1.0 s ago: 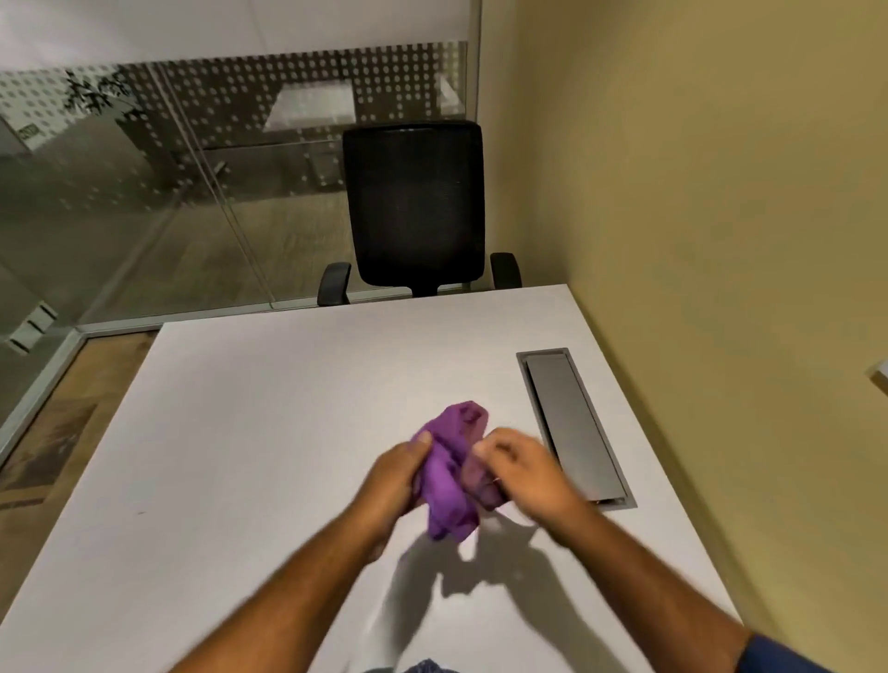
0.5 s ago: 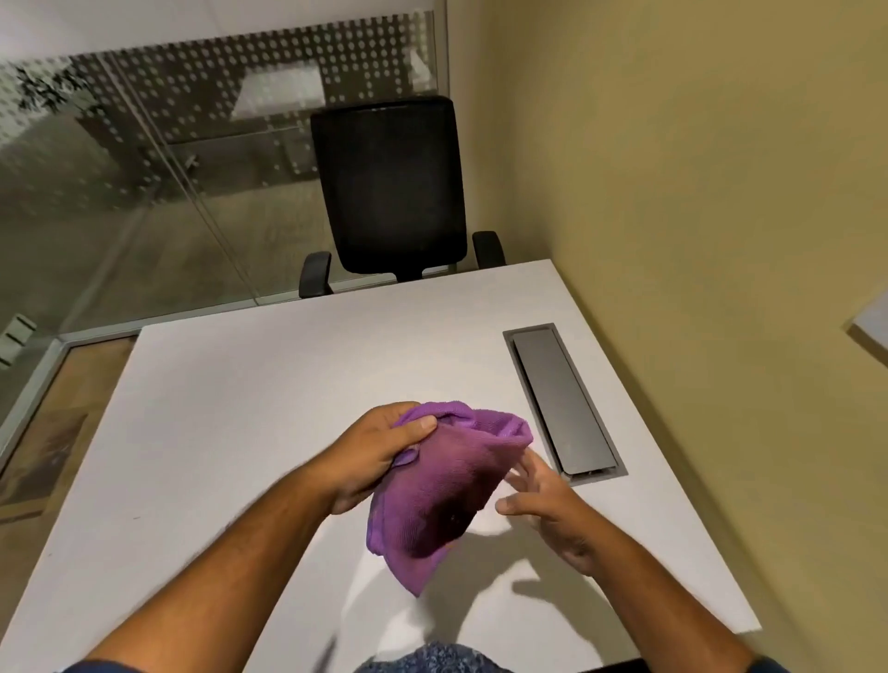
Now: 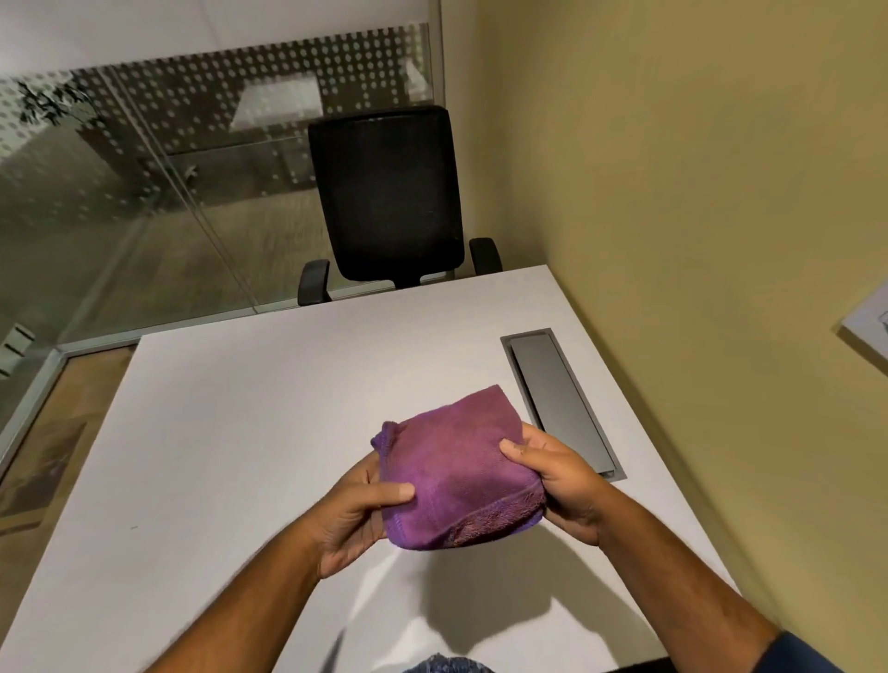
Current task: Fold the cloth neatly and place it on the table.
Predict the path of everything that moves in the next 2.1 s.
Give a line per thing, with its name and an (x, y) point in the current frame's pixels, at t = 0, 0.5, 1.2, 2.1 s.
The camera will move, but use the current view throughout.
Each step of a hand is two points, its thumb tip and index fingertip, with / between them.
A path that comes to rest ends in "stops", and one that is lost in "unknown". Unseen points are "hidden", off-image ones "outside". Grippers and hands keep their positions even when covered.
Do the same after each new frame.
purple cloth: (459, 472) (470, 468) (509, 488) (564, 510)
left hand: (420, 497)/(429, 447) (396, 452)/(424, 437) (507, 460)/(509, 458) (576, 515)/(558, 477)
right hand: (498, 448)/(481, 428) (550, 443)/(524, 452) (531, 528)/(523, 458) (568, 526)/(565, 458)

